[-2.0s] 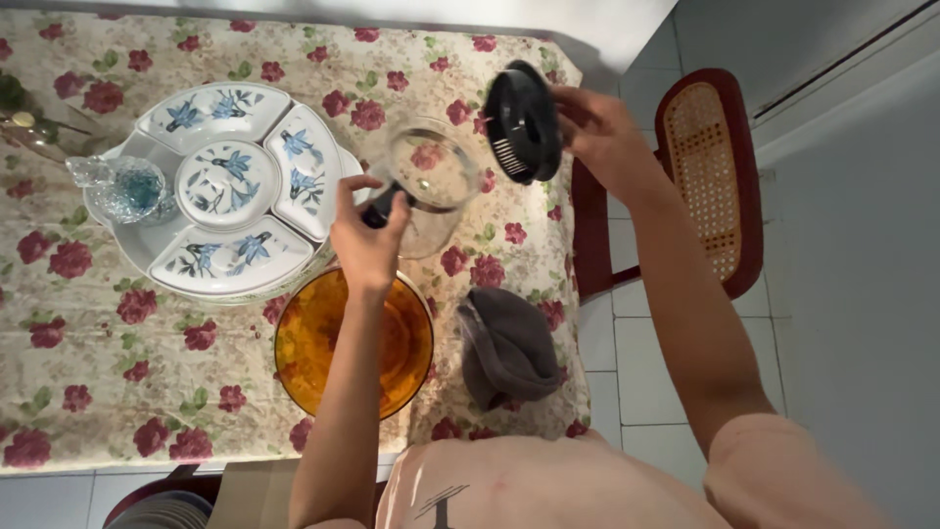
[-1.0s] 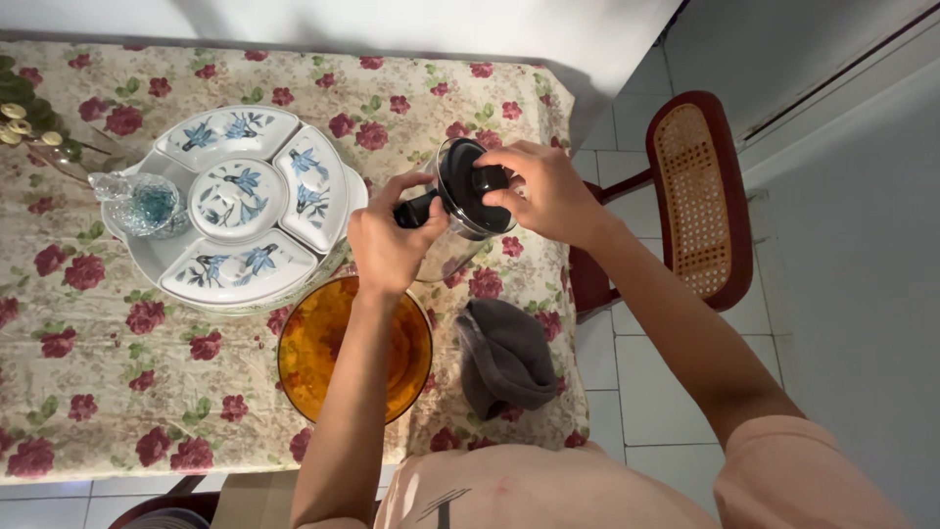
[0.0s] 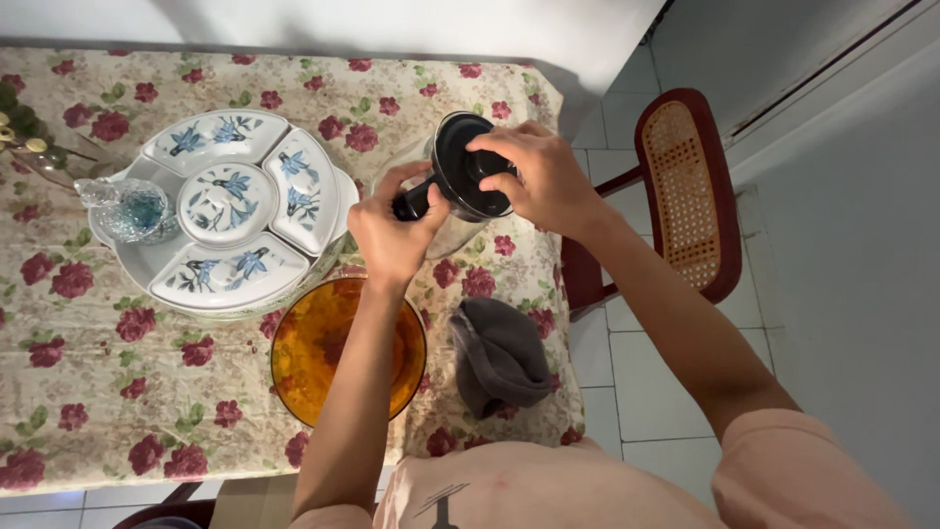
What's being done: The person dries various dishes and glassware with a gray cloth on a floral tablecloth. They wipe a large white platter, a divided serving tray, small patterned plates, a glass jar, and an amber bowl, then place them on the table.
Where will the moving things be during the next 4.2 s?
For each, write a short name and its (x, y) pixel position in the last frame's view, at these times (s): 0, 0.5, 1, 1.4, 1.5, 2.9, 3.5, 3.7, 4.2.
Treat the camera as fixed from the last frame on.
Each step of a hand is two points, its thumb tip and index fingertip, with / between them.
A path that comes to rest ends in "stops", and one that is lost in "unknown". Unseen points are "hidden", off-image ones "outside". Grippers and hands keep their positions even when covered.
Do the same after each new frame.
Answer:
glass jug with black handle: (452, 188) (436, 185) (422, 195) (417, 194) (416, 194) (424, 186) (413, 194) (359, 126) (279, 8)
black jug lid: (476, 165) (445, 174) (450, 212) (453, 210) (453, 209) (456, 209) (453, 207) (416, 156) (353, 72)
left hand: (434, 186)/(421, 164) (439, 223)/(410, 208) (472, 266)/(433, 249) (423, 227)/(415, 219) (426, 209)/(423, 197) (427, 208)/(429, 201) (420, 210)/(416, 200) (388, 180)/(385, 173) (340, 99)/(332, 102)
right hand: (481, 183)/(474, 147) (459, 193)/(437, 163) (433, 208)/(468, 185) (441, 203)/(460, 181) (442, 203)/(455, 182) (437, 207)/(470, 182) (467, 255)/(483, 247) (454, 191)/(462, 189) (404, 90)/(407, 91)

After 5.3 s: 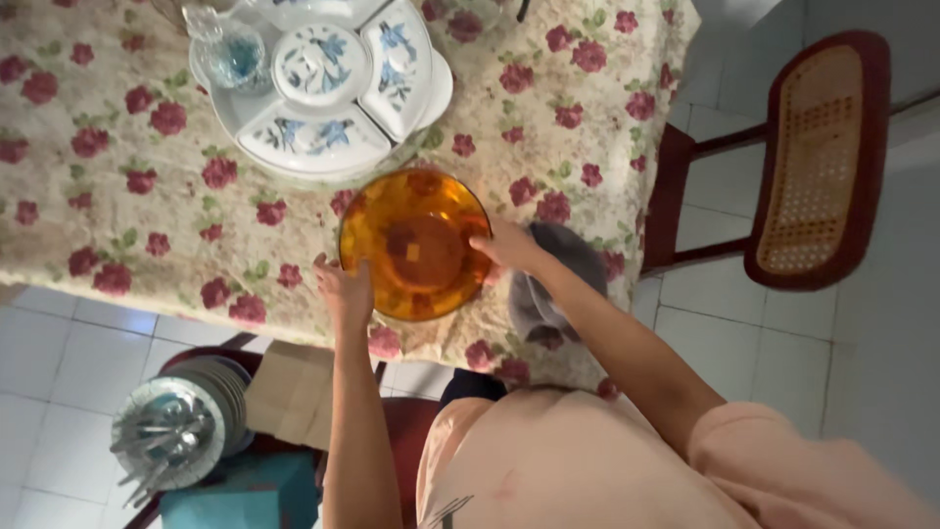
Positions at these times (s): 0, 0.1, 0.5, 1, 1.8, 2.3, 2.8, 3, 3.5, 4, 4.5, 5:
amber glass bowl: (417, 244) (408, 236) (437, 216) (466, 182) (503, 171) (533, 159) (523, 119) (538, 123) (570, 165) (564, 196) (527, 190) (565, 103)
gray cloth: (558, 287) (558, 287) (558, 287) (549, 271) (473, 196) (479, 153) (546, 124) (504, 180) (555, 198) (645, 174) (569, 128) (621, 153)
left hand: (365, 257)/(321, 252) (364, 274)/(340, 269) (390, 268)/(395, 231) (413, 250)/(403, 202) (435, 199)/(426, 118) (449, 158)/(455, 114) (442, 130)/(438, 91) (454, 125)/(463, 93) (470, 88)/(501, 112) (476, 110)/(503, 152) (540, 165)/(536, 153) (461, 56)/(511, 74)
right hand: (470, 240)/(465, 229) (466, 234)/(462, 227) (511, 219)/(501, 207) (544, 294)/(559, 250) (497, 245)/(502, 217) (474, 170)/(509, 112) (541, 154)/(533, 107) (489, 251)/(505, 173) (548, 249)/(535, 212) (670, 205)/(644, 143) (581, 181)/(630, 114) (659, 152)/(617, 120)

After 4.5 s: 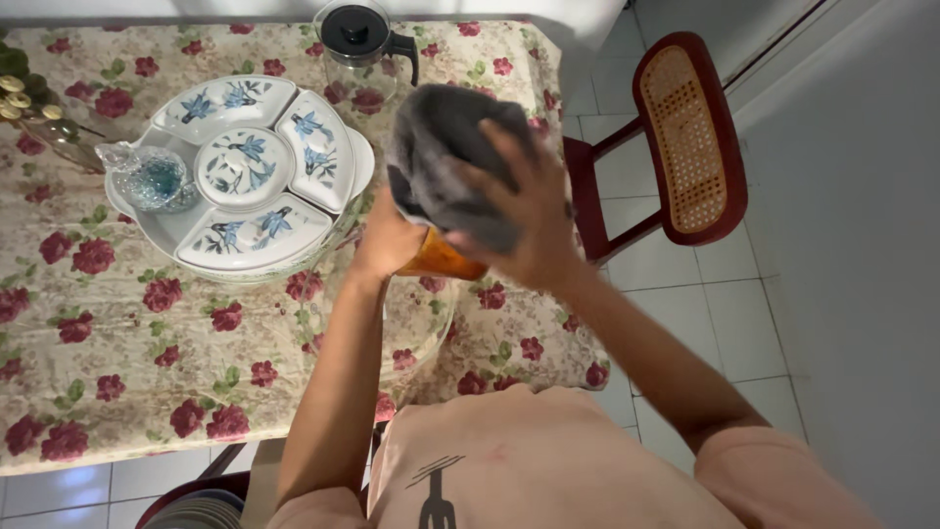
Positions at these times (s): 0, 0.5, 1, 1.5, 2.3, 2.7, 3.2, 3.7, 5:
amber glass bowl: (448, 220) (451, 147) (466, 166) (436, 154) (454, 126) (460, 99) (445, 93) (445, 124) (445, 124)
gray cloth: (455, 159) (518, 167) (475, 107) (523, 140) (521, 276) (521, 276) (521, 276) (521, 276) (412, 262)
clear glass dish: (379, 312) (379, 312) (379, 312) (379, 312) (379, 312) (379, 312) (379, 312) (379, 312) (437, 197)
left hand: (449, 196)/(447, 188) (352, 128)/(401, 130) (412, 129)/(451, 173) (407, 146)/(423, 164) (462, 215)/(468, 201) (443, 202)/(455, 195) (430, 192)/(443, 188) (311, 325)/(278, 326) (359, 223)/(342, 207)
right hand: (487, 199)/(509, 134) (551, 157)/(511, 141) (463, 163)/(496, 114) (518, 139)/(529, 118) (536, 143)/(530, 151) (515, 163)/(513, 148) (504, 161)/(500, 142) (484, 208)/(499, 176) (425, 285)/(392, 260)

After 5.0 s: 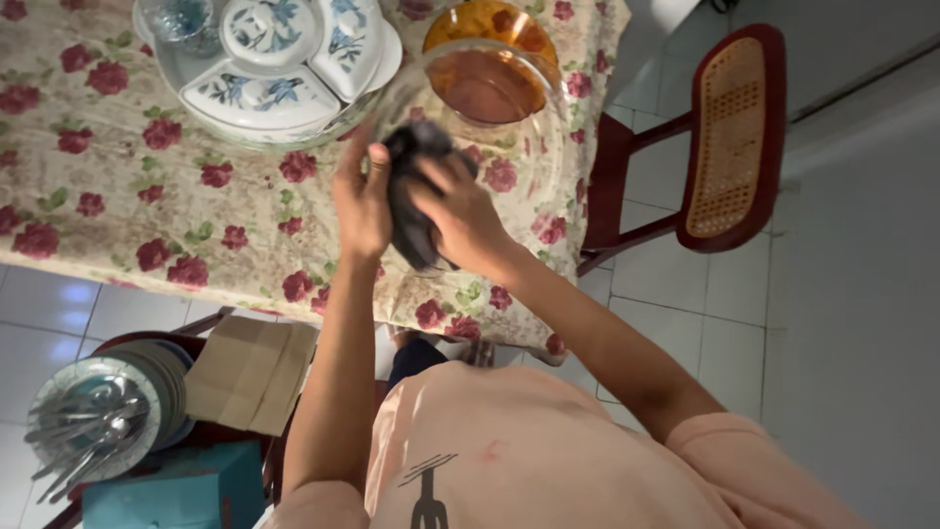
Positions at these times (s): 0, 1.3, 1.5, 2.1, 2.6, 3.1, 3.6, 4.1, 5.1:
gray cloth: (420, 191) (465, 233) (511, 214) (556, 162) (479, 77) (511, 120) (347, 37) (478, 132) (481, 280)
clear glass dish: (467, 140) (453, 136) (444, 156) (470, 185) (452, 128) (408, 40) (418, 36) (368, 31) (455, 203)
left hand: (382, 137)/(370, 117) (388, 127)/(343, 52) (404, 85)/(362, 73) (510, 152)/(490, 150) (448, 87)/(448, 58) (303, 2)/(346, 54) (345, 56)/(338, 24) (264, 6)/(309, 58) (401, 196)/(400, 183)
right hand: (427, 223)/(402, 186) (477, 262)/(465, 219) (494, 239)/(487, 208) (542, 193)/(515, 136) (440, 125)/(465, 71) (520, 72)/(529, 70) (352, 113)/(341, 29) (473, 108)/(485, 106) (496, 165)/(461, 183)

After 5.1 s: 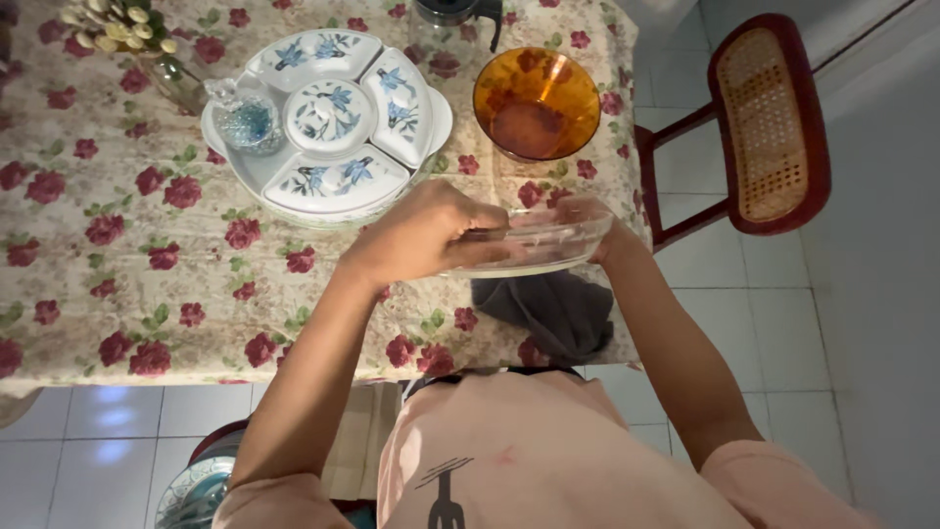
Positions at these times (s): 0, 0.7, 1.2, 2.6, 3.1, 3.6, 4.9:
amber glass bowl: (536, 104) (536, 104) (545, 114) (588, 97) (552, 121) (544, 135) (542, 142)
clear glass dish: (521, 242) (487, 200) (445, 204) (537, 155) (530, 156) (527, 162) (541, 154)
left hand: (506, 254)/(498, 241) (420, 254)/(395, 190) (387, 263)/(356, 210) (505, 179)/(480, 145) (486, 164)/(470, 151) (486, 184)/(474, 167) (334, 173)/(343, 163)
right hand: (555, 199)/(521, 222) (564, 176)/(568, 164) (574, 160)/(597, 159) (632, 135)/(634, 108) (597, 152)/(600, 124) (587, 156)/(590, 130) (561, 138)/(574, 107)

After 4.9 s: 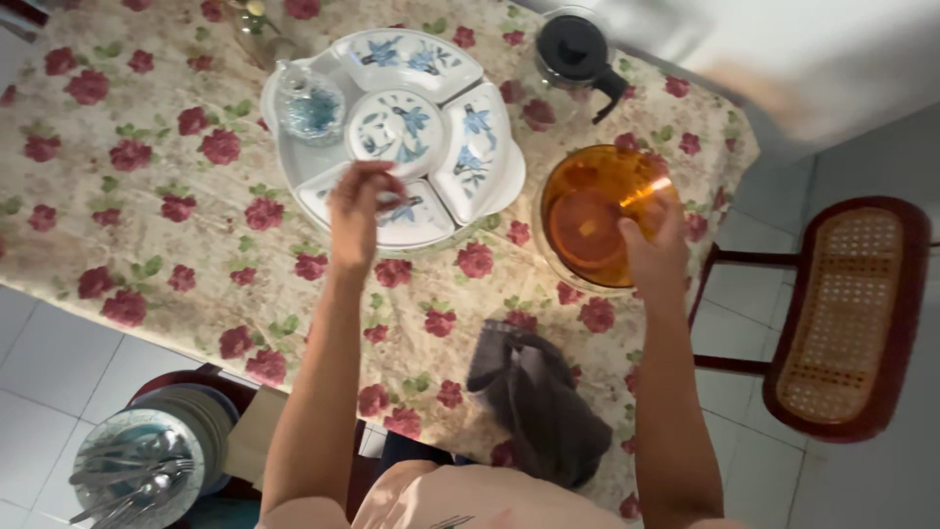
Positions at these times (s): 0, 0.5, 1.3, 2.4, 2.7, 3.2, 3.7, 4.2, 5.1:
glass jug with black handle: (562, 71) (562, 71) (562, 71) outside outside outside outside outside outside
black jug lid: (571, 49) (571, 49) (571, 49) outside outside outside outside outside outside
glass vase with flowers: (260, 29) (260, 29) (256, 14) (225, 1) (228, 11) outside outside outside outside
left hand: (376, 180)/(389, 171) (313, 167)/(311, 166) (305, 34)/outside (286, 82)/(265, 78) (269, 38)/(190, 14) outside outside outside (549, 216)/(524, 193)
right hand: (624, 224)/(651, 199) (518, 159)/(542, 148) (522, 159)/(505, 163) outside outside outside outside/(362, 4) outside/(328, 7) (688, 195)/(703, 193)

